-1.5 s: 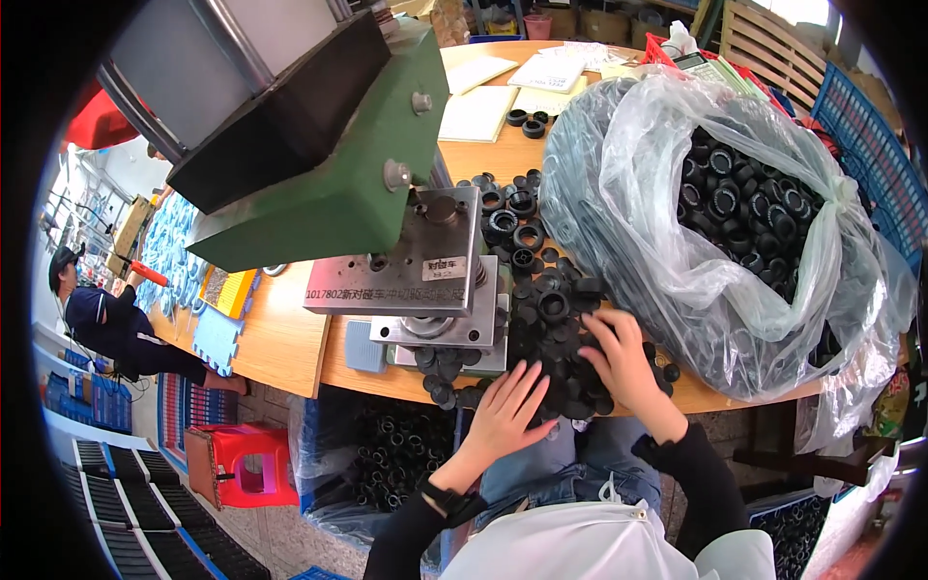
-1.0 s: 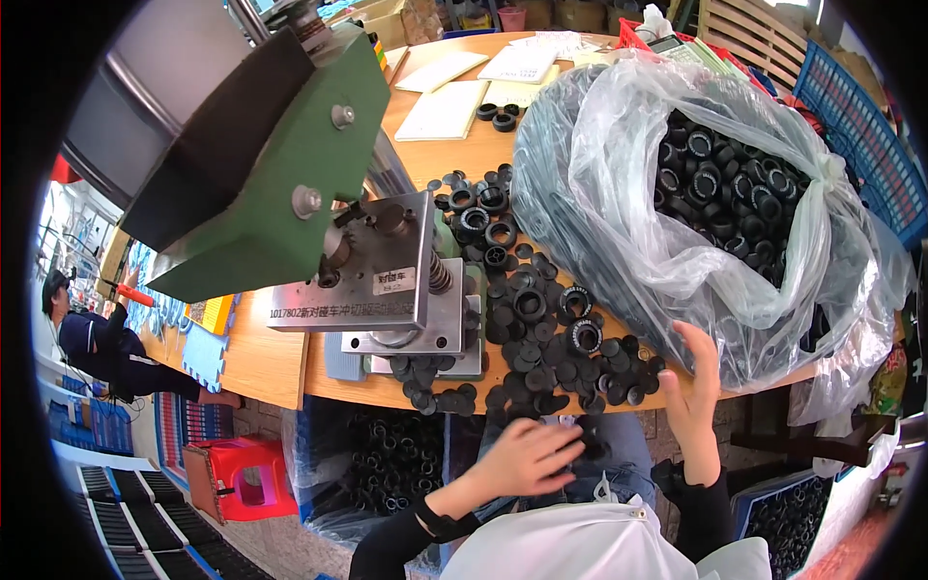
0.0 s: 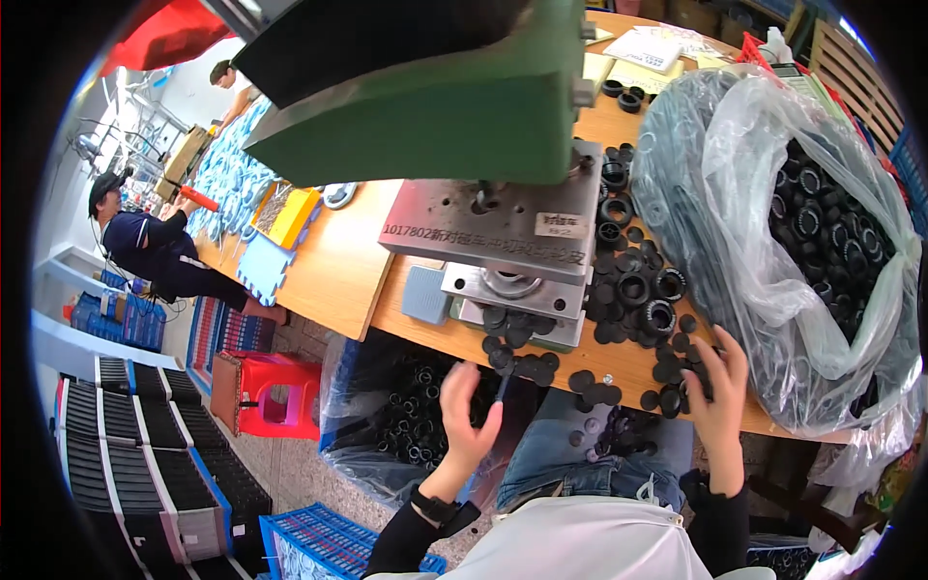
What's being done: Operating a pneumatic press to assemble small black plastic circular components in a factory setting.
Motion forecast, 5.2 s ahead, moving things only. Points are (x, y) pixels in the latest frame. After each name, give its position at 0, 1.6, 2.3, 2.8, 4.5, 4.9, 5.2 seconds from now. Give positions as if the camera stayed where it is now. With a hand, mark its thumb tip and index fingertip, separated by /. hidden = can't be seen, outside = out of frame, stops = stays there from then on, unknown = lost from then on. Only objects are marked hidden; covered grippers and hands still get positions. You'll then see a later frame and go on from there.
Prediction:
black plastic round cap: hidden hidden hidden hidden (521, 280) (491, 286) (470, 290)
bunch of flat black scrap discs: (515, 348) (548, 398) hidden hidden hidden hidden hidden
left hand: (505, 403)/(483, 374) (568, 442)/(582, 436) (593, 457)/(607, 431) (595, 468)/(612, 453) (450, 290)/(433, 269) (449, 299)/(433, 272) (499, 276)/(463, 248)
right hand: (694, 374)/(703, 342) (765, 381)/(769, 368) (754, 388)/(753, 379) (783, 355)/(789, 345) (524, 298)/(539, 270) (797, 286)/(816, 262) (791, 281)/(803, 257)

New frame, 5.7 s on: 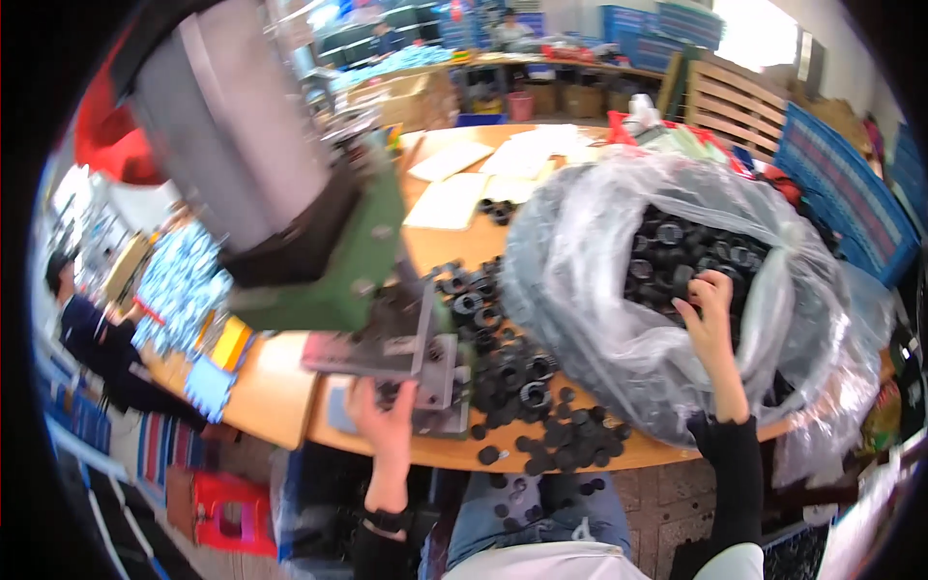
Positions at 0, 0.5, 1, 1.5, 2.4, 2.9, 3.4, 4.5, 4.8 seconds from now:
black plastic round cap: (693, 290) (439, 387) (428, 391) (422, 394) (378, 443) hidden hidden hidden hidden
black plastic round cap: hidden hidden hidden hidden hidden (431, 380) (412, 387) (383, 399) (343, 466)
left hand: (406, 384)/(377, 370) (340, 487)/(303, 488) (361, 411)/(348, 394) (360, 414)/(340, 391) (379, 446)/(345, 439) (363, 463)/(343, 455) (371, 411)/(349, 395) (400, 381)/(374, 366) (353, 460)/(321, 456)
right hand: (679, 305)/(688, 292) (422, 409)/(421, 362) (395, 398)/(398, 373) (634, 324)/(647, 293) (725, 294)/(729, 274) (454, 393)/(428, 379) (406, 391)/(419, 371) (673, 312)/(686, 286) (680, 304)/(699, 283)

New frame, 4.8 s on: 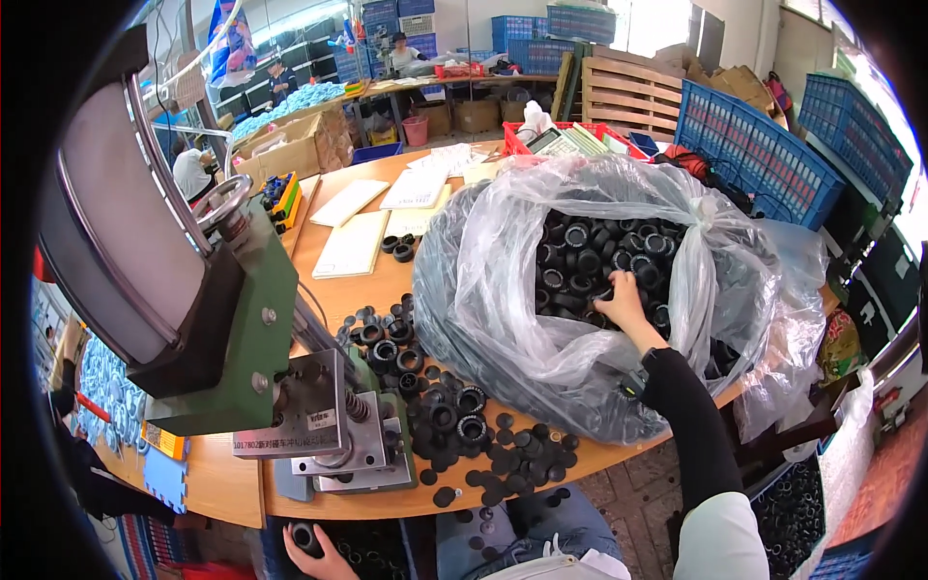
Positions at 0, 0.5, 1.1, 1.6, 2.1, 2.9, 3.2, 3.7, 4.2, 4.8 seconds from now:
black plastic round cap: (605, 290) (422, 429) (379, 433) (323, 448) (301, 512) hidden hidden hidden hidden hidden
left hand: (312, 530)/(281, 532) (306, 504)/(276, 496) (329, 478)/(314, 457) (342, 441)/(310, 429) (314, 510)/(283, 504) (307, 470)/(292, 454) (307, 477)/(296, 461) (361, 457)/(322, 440) (348, 450)/(313, 444) (323, 557)/(300, 562)
right hand: (592, 303)/(607, 278) (371, 458)/(366, 407) (480, 414)/(487, 368) outside (560, 298)/(567, 294) (347, 468)/(348, 429) (371, 492)/(372, 427) (614, 308)/(616, 304) (597, 339)/(596, 316) (402, 452)/(394, 403)

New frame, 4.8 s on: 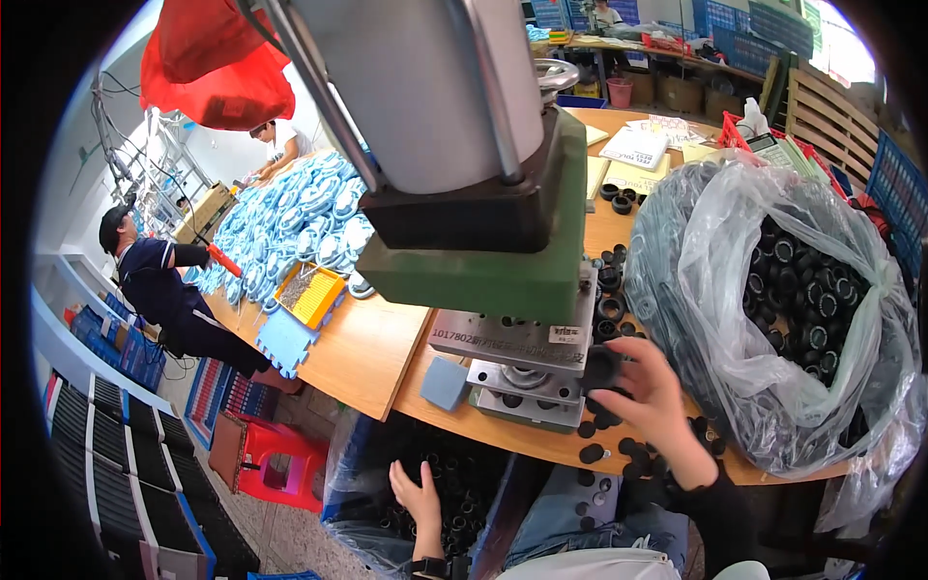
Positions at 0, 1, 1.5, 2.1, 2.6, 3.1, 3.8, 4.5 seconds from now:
black plastic round cap: (600, 368) (525, 381) (533, 396) (531, 377) (536, 381) (536, 413) hidden hidden
left hand: (423, 467)/(395, 463) (468, 390)/(459, 369) (464, 393)/(457, 371) unknown
right hand: (600, 400)/(613, 348) (512, 391)/(526, 362) (525, 405)/(563, 358) (503, 379)/(525, 351) (505, 376)/(519, 356) (524, 437)/(548, 390) (774, 316)/(781, 309) (623, 435)/(636, 376)

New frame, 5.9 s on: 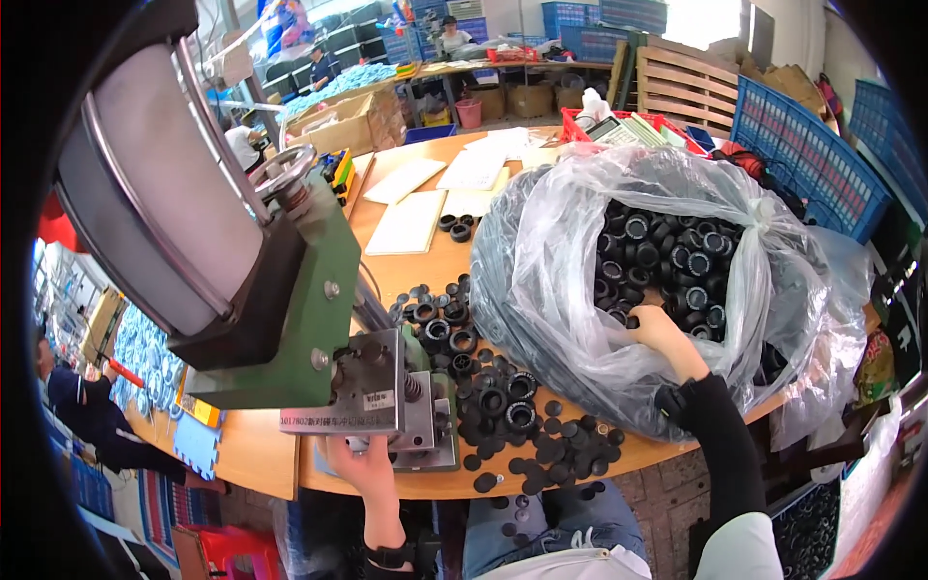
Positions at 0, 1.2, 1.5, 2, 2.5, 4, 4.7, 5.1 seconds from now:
black plastic round cap: (634, 319) (337, 443) (337, 443) (354, 454) (352, 449) hidden hidden hidden
black plastic round cap: hidden hidden hidden hidden hidden (414, 421) (386, 423) (391, 424)
left hand: (375, 421)/(346, 408) (356, 467)/(338, 451) (364, 452)/(352, 434) (408, 418)/(367, 398) (405, 416)/(369, 406) (363, 457)/(345, 438) (406, 413)/(378, 401) (403, 413)/(373, 404)
right hand: (624, 333)/(633, 318) (398, 472)/(405, 403) (619, 370)/(623, 345) (652, 335)/(654, 320) (613, 353)/(620, 318) (529, 427)/(546, 373) (676, 319)/(680, 294) (640, 340)/(639, 308)

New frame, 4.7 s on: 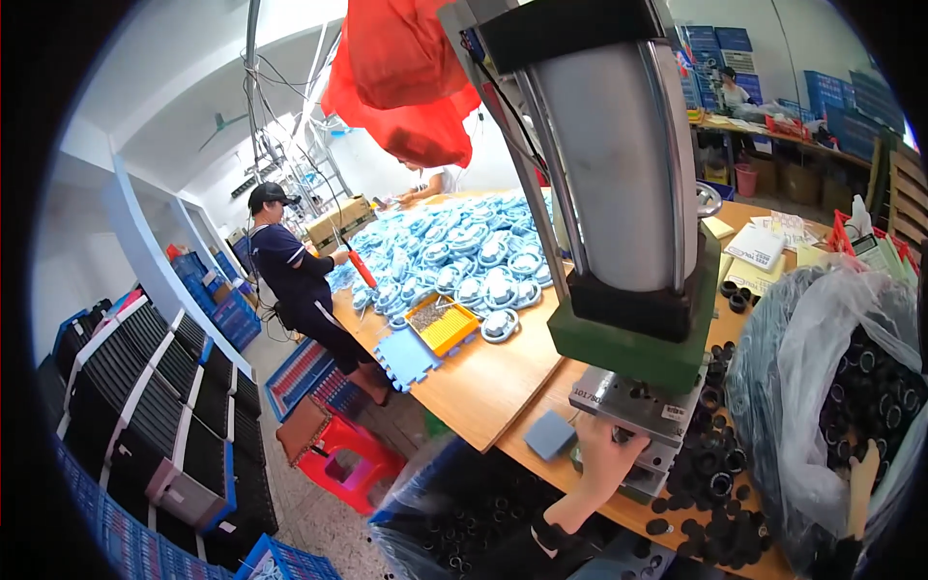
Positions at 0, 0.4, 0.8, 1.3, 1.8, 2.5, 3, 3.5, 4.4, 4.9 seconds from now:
black plastic round cap: (624, 434) (626, 437) (519, 496) hidden hidden hidden hidden hidden hidden hidden
black plastic round cap: hidden (828, 444) (750, 450) (636, 444) (633, 439) (616, 436) (621, 430) (621, 430) (575, 423) (517, 486)
black plastic round cap: hidden hidden hidden hidden hidden hidden hidden hidden (777, 492) (636, 451)
left hand: (651, 434)/(636, 412) (646, 433)/(629, 413) (532, 499)/(514, 483) (502, 527)/(481, 516) (543, 452)/(538, 429) (641, 438)/(625, 415) (538, 438)/(534, 416) (550, 434)/(553, 418) (608, 415)/(589, 400) (523, 491)/(488, 469)
right hand: (852, 466)/(867, 442) (833, 462)/(844, 434) (672, 453)/(655, 429) (645, 457)/(627, 435) (749, 507)/(769, 481) (784, 525)/(797, 508) (863, 464)/(864, 459) (833, 474)/(849, 454) (779, 503)/(783, 487) (618, 448)/(644, 416)

